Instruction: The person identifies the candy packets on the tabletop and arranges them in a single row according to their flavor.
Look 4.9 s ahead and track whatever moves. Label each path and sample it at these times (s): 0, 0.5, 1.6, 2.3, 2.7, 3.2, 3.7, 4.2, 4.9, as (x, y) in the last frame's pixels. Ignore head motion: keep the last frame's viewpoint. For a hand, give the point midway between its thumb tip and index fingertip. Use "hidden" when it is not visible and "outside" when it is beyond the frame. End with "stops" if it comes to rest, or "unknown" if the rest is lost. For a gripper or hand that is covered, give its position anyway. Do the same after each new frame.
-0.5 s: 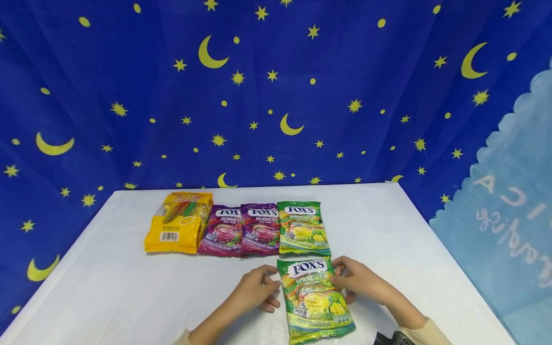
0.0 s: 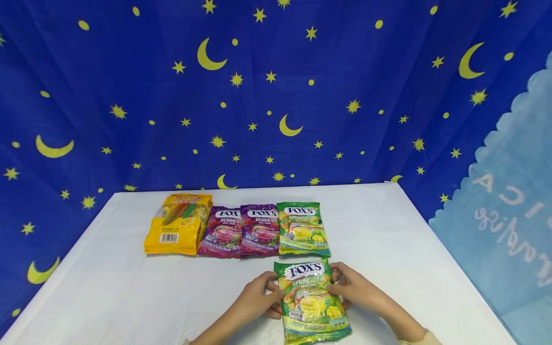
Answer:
green Fox's Spring Tea candy packet: (311, 300) (303, 302) (293, 248) (293, 239) (294, 240) (303, 241) (327, 237) (339, 227) (343, 227)
left hand: (280, 286) (276, 288) (268, 230) (268, 221) (269, 221) (278, 228) (302, 227) (316, 218) (321, 219)
right hand: (325, 279) (319, 285) (311, 232) (311, 223) (311, 223) (319, 225) (340, 220) (353, 213) (357, 216)

